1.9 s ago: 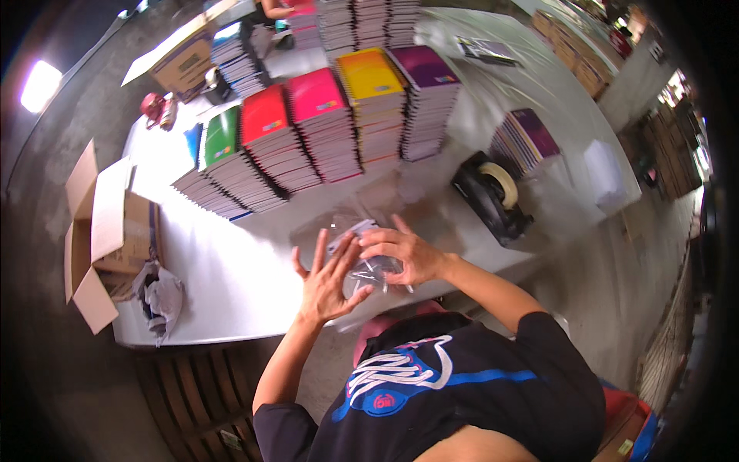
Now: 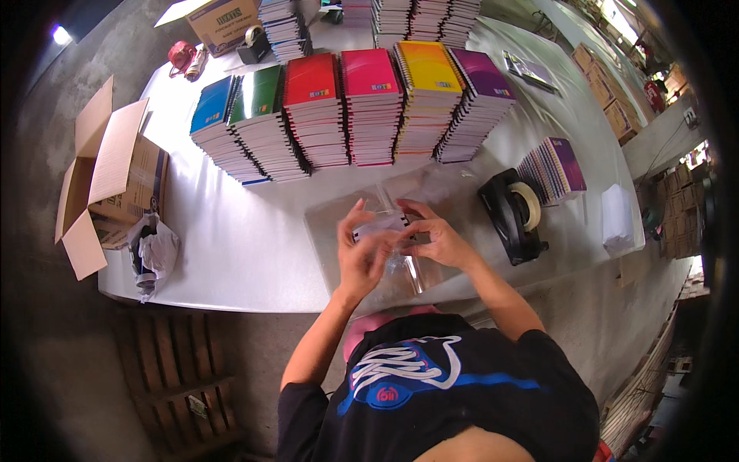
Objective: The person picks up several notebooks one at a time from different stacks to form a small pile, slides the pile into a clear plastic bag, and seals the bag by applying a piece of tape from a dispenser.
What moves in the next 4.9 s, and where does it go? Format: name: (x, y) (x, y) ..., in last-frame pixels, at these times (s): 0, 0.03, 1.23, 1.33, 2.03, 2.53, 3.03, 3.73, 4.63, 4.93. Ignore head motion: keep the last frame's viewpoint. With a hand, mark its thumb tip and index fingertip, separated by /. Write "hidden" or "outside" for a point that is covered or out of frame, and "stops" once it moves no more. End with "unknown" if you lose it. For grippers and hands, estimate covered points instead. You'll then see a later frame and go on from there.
plastic-wrapped notebook bundle: (383, 234) (384, 234) (384, 245) (384, 243) (385, 243) (381, 239) (387, 240) (398, 241) (381, 246) (385, 250)
left hand: (391, 245)/(389, 235) (386, 243)/(378, 228) (374, 231)/(376, 220) (378, 238)/(375, 217) (375, 261)/(386, 248) (375, 257)/(383, 245) (381, 260)/(389, 245) (392, 269)/(393, 227) (385, 285)/(385, 261) (376, 290)/(333, 260)
right hand: (404, 260)/(395, 238) (401, 259)/(394, 239) (386, 229)/(381, 219) (389, 229)/(383, 219) (538, 231)/(542, 233) (554, 261)/(549, 272) (492, 244)/(485, 247) (391, 263)/(400, 275) (412, 270)/(399, 258) (428, 264)/(436, 221)

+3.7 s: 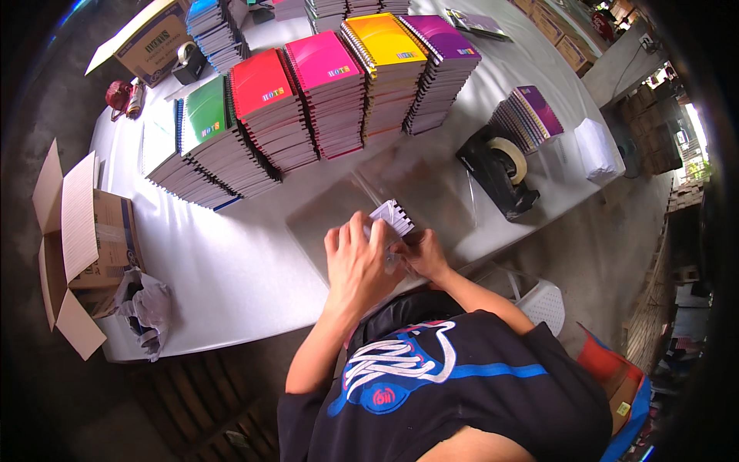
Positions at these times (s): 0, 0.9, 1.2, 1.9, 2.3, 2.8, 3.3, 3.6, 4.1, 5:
plastic-wrapped notebook bundle: (388, 226) (374, 238) (380, 241) (367, 234) (367, 230) (365, 230) (356, 230) (364, 228) (366, 228) (369, 233)
left hand: (391, 257)/(381, 215) (389, 275)/(383, 253) (381, 283)/(330, 268) (366, 277)/(368, 238) (355, 275)/(368, 234) (351, 278)/(372, 229) (340, 276)/(368, 230) (341, 277)/(374, 230) (345, 286)/(386, 235) (384, 235)/(370, 222)
right hand: (386, 250)/(398, 259) (412, 254)/(397, 246) (427, 243)/(424, 198) (413, 253)/(388, 256) (360, 210)/(347, 209) (523, 167)/(523, 165) (524, 192)/(520, 197) (531, 204)/(529, 204) (374, 222)/(338, 172) (390, 242)/(386, 168)

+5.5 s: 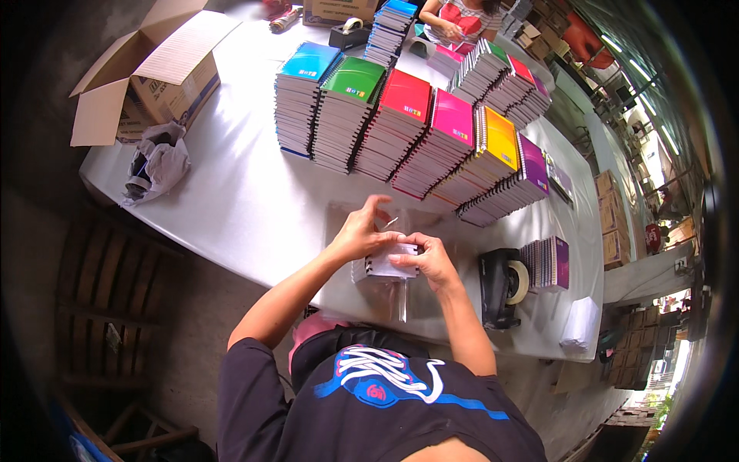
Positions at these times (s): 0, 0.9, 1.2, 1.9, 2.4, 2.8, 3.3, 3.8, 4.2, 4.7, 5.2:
plastic-wrapped notebook bundle: (391, 260) (392, 265) (387, 264) (373, 258) (376, 260) (389, 263) (390, 271) (384, 279) (441, 267) (561, 254) (568, 253)
left hand: (400, 243)/(391, 219) (389, 272)/(395, 226) (372, 280)/(391, 263) (363, 274)/(380, 263) (370, 276)/(384, 270) (373, 282)/(384, 257) (372, 289)/(386, 264) (374, 292)/(392, 256) (398, 314)/(431, 309) (348, 279)/(324, 251) (355, 264)/(329, 227)
right hand: (393, 258)/(394, 244) (397, 257)/(401, 249) (420, 305)/(410, 303) (516, 319)/(506, 322) (526, 338)/(527, 337) (404, 269)/(385, 279) (390, 277)/(374, 292) (377, 296)/(379, 304) (464, 288)/(468, 258) (575, 266)/(572, 250) (572, 239)/(576, 215)

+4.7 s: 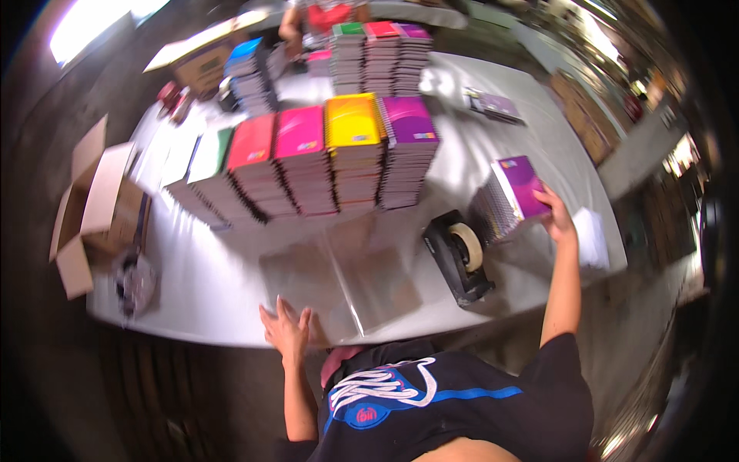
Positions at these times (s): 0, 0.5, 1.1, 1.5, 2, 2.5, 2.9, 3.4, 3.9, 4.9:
blue spiral notebooks: (180, 157) (180, 157) (187, 156) (173, 154) (171, 153) (160, 230) (200, 290) (175, 216) (193, 203) (229, 206)
green spiral notebooks: (211, 154) (211, 154) (211, 154) (211, 154) (211, 154) (211, 154) (225, 152) (178, 251) (210, 245) (232, 215)
red spiral notebooks: (252, 141) (252, 141) (252, 141) (252, 141) (252, 141) (252, 141) (252, 141) (252, 141) (265, 144) (251, 253)
left hand: (310, 311)/(279, 296) (309, 296)/(277, 273) (191, 288)/(177, 267) (149, 212)/(178, 200) (181, 187)/(182, 178) (148, 216)/(169, 191) (197, 291)/(217, 274) (169, 255)/(192, 240) (196, 238)/(207, 226) (238, 251)/(249, 235)
right hand: (539, 194)/(531, 178) (485, 180)/(477, 148) (196, 180)/(194, 163) (186, 164)/(183, 156) (180, 160)/(182, 150) (165, 239)/(142, 209) (232, 182)/(228, 150) (190, 280)/(175, 252) (276, 177)/(263, 138) (336, 172)/(317, 130)

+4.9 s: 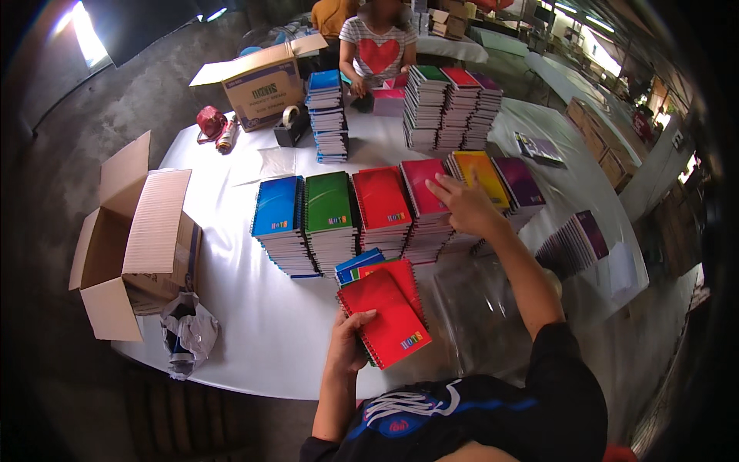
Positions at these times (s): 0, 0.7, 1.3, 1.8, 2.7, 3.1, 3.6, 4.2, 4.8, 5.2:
blue spiral notebooks: (359, 266) (388, 262) (395, 265) (387, 262) (429, 291) (426, 294) (470, 368) (447, 343) (452, 346) (444, 332)
green spiral notebooks: (357, 275) (377, 272) (392, 272) (386, 269) hidden hidden hidden hidden hidden hidden
red spiral notebooks: (385, 314) (409, 313) (416, 315) (416, 308) hidden hidden hidden hidden hidden hidden
yellow spiral notebooks: (480, 177) (472, 174) (466, 183) (489, 179) (455, 330) (465, 326) (462, 362) hidden hidden hidden
purple spiral notebooks: (520, 182) (520, 182) (520, 182) (520, 182) (514, 183) (517, 283) (472, 340) (447, 316) (450, 320) (442, 303)
left hand: (370, 314)/(371, 294) (394, 307)/(396, 293) (403, 306)/(407, 292) (394, 289)/(404, 279) (442, 329)/(448, 316) (440, 323)/(448, 306) (434, 327)/(399, 320) (454, 347)/(418, 309) (458, 348)/(432, 320) (456, 338)/(426, 317)
right hand: (444, 227)/(428, 185) (492, 198)/(477, 178) (484, 208)/(464, 182) (506, 205)/(501, 179) (520, 201)/(511, 175) (507, 318)/(505, 287) (481, 366)/(479, 333) (456, 350)/(450, 310) (451, 353)/(453, 314) (458, 342)/(450, 306)

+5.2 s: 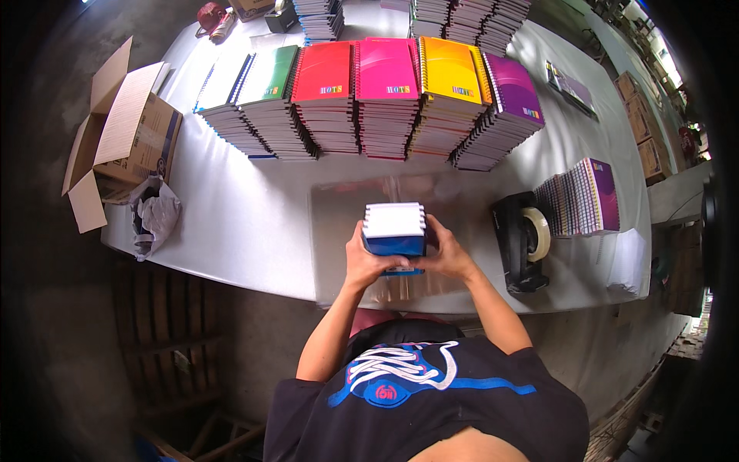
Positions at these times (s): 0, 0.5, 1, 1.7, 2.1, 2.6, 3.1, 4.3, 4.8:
blue spiral notebooks: (395, 245) (403, 242) (458, 240) (469, 222) (484, 218) (514, 231) (559, 271) (435, 215) (448, 229)
purple spiral notebooks: (394, 208) (412, 222) (427, 234) (431, 217) (446, 210) (478, 218) (528, 250) (399, 211) (415, 224)
clear plastic wrapper: (352, 237) (355, 237) (360, 237) (360, 245) (376, 251) (396, 243) (422, 246) (371, 253) (361, 252)
left hand: (407, 257)/(381, 222) (362, 260)/(335, 237) (334, 245)/(315, 217) (348, 243)/(321, 206) (443, 244)/(421, 187) (455, 272)/(449, 235) (413, 228)/(419, 222) (331, 247)/(320, 241) (330, 250)/(316, 224)
right hand: (407, 262)/(411, 216) (419, 245)/(412, 230) (473, 246)/(463, 237) (485, 229)/(465, 211) (505, 228)/(480, 203) (529, 245)/(514, 219) (566, 282)/(554, 256) (447, 219)/(426, 208) (462, 231)/(443, 221)

